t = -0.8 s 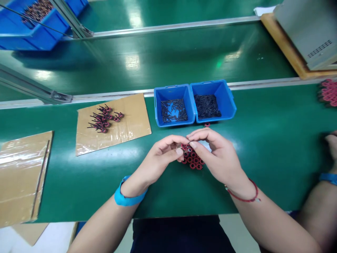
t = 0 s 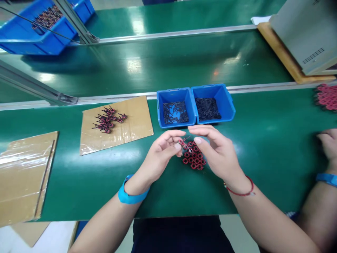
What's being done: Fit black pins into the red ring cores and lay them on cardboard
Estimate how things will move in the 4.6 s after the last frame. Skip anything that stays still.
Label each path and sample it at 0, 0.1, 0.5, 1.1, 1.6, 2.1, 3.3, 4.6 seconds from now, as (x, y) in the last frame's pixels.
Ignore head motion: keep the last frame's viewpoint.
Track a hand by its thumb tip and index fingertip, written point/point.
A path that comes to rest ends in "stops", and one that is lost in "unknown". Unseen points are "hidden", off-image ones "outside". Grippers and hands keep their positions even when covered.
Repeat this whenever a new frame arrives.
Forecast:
red ring core with wire leads: (182, 143) (183, 145) (184, 146) (183, 142) (182, 141) (147, 124) (177, 140) (176, 137)
left hand: (183, 144)/(185, 135) (185, 147)/(185, 134) (186, 149)/(184, 136) (184, 144)/(184, 140) (182, 141)/(181, 139) (146, 122)/(146, 123) (176, 138)/(178, 138) (176, 138)/(177, 134)
right hand: (195, 139)/(189, 133) (192, 141)/(187, 139) (193, 142)/(190, 144) (204, 134)/(202, 135) (205, 125)/(202, 129) (171, 119)/(168, 117) (188, 128)/(188, 126) (190, 127)/(192, 127)

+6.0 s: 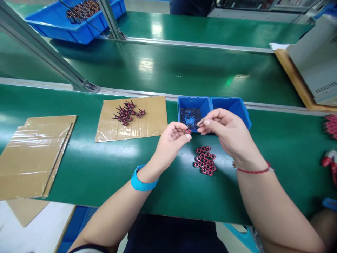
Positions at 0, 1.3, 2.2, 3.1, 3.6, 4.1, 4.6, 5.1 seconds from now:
red ring core with wire leads: (189, 131) (198, 140) (162, 116) (146, 120) stops
red ring core with wire leads: hidden hidden hidden hidden (199, 144) (205, 148) (199, 142) (200, 146)
thin black pin: (200, 123) (202, 134) hidden hidden hidden hidden hidden hidden
thin black pin: hidden hidden hidden (221, 117) (217, 139) (218, 138) (219, 137) (211, 141)
left hand: (192, 136)/(186, 130) (197, 139)/(200, 136) (165, 119)/(161, 115) (192, 154)/(197, 147) (203, 147)/(203, 141) (206, 149)/(206, 145) (202, 142)/(200, 139) (205, 147)/(206, 143)
right hand: (201, 120)/(204, 121) (207, 135)/(204, 128) (218, 121)/(214, 116) (224, 118)/(221, 117) (218, 136)/(219, 136) (207, 146)/(207, 148) (219, 135)/(221, 137) (214, 138)/(216, 139)

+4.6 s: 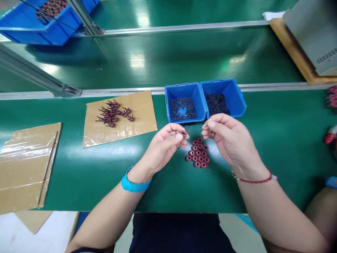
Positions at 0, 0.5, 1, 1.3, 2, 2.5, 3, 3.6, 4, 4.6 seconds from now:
red ring core with wire leads: (184, 135) (185, 139) (186, 139) (186, 139) (185, 138) (185, 137) (191, 138) (186, 137) stops
thin black pin: (205, 126) (196, 133) (196, 134) (193, 133) (188, 131) hidden hidden hidden hidden hidden
left hand: (186, 135)/(184, 132) (190, 140)/(191, 136) (191, 141)/(192, 136) (191, 140)/(191, 135) (186, 136)/(188, 132) (190, 140)/(184, 127) (193, 140)/(191, 137) (191, 140)/(185, 134) (188, 136)/(184, 132) (187, 135)/(187, 133)
right hand: (205, 125)/(207, 127) (200, 129)/(201, 129) (198, 131)/(199, 131) (195, 133)/(196, 135) (192, 138)/(182, 136) (189, 134)/(189, 135) (193, 134)/(194, 140) (196, 134)/(195, 134) (202, 132)/(198, 139) (206, 125)/(204, 125)

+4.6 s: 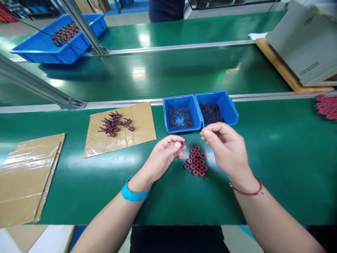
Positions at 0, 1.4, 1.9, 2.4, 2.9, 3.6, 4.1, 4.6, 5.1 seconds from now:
red ring core with wire leads: (182, 144) (160, 130) (157, 128) (180, 146) (182, 147) (182, 145) stops
thin black pin: hidden hidden hidden (192, 133) (195, 140) (193, 138) (193, 141) (194, 141) (196, 142)
left hand: (183, 144)/(184, 142) (158, 128)/(158, 126) (156, 127)/(156, 126) (180, 146)/(182, 143) (183, 146)/(186, 145) (181, 144)/(182, 141) stops
right hand: (200, 134)/(199, 134) (178, 123)/(174, 122) (176, 119)/(175, 120) (193, 131)/(198, 131) (197, 138)/(202, 139) (192, 138)/(197, 137) (198, 142)/(196, 141) (201, 141)/(196, 142) (203, 142)/(196, 145)

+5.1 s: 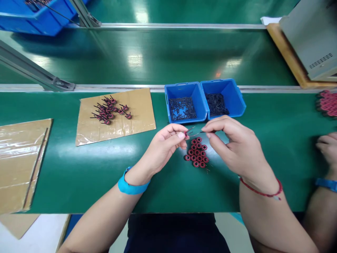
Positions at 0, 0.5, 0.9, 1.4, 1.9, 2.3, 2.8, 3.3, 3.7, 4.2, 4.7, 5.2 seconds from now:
red ring core with wire leads: (186, 134) (187, 134) (170, 125) (149, 120) (166, 130) (173, 131) (173, 129) (120, 116) hidden hidden hidden hidden
red ring core with wire leads: (186, 157) (186, 157) (186, 157) (186, 157) (186, 157) (186, 157) (186, 157) (186, 157) (186, 157) (186, 157) (186, 153) (188, 147)
left hand: (186, 134)/(187, 131) (187, 134)/(188, 132) (177, 126)/(179, 119) (167, 119)/(163, 114) (181, 132)/(174, 124) (184, 135)/(178, 128) (184, 134)/(178, 126) (132, 119)/(131, 116) (120, 121)/(112, 113) (181, 163)/(185, 147) (191, 158)/(187, 152) (193, 133)/(192, 130)
right hand: (210, 133)/(203, 135) (206, 136)/(196, 134) (194, 136)/(189, 137) (182, 141)/(184, 145) (193, 126)/(193, 121) (197, 126)/(198, 125) (199, 130)/(198, 115) (244, 102)/(247, 93) (238, 105)/(234, 103) (227, 131)/(212, 124) (221, 121)/(209, 120) (206, 102)/(201, 104)

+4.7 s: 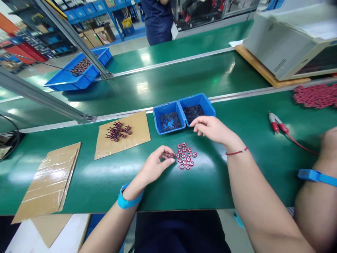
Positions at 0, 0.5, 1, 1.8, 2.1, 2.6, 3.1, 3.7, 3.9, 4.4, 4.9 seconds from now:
red ring core with wire leads: (171, 156) (171, 150) (170, 143) (172, 145) (172, 145) (172, 144) (170, 143) (169, 142) (167, 140) stops
thin black pin: hidden hidden (190, 115) (175, 138) (176, 139) (182, 121) (173, 136) (170, 137) hidden hidden hidden
left hand: (175, 159)/(173, 155) (169, 138)/(171, 136) (170, 141)/(169, 140) (172, 144)/(173, 144) (172, 145)/(173, 144) (172, 144)/(172, 142) (172, 143)/(171, 141) (172, 142)/(170, 141) (171, 141)/(169, 140) (170, 141)/(170, 139) (170, 141)/(171, 137)
right hand: (197, 127)/(190, 128) (188, 114)/(186, 116) (188, 112)/(189, 114) (176, 135)/(178, 138) (176, 135)/(178, 139) (183, 123)/(181, 119) (175, 137)/(174, 138) (173, 137)/(171, 141) stops

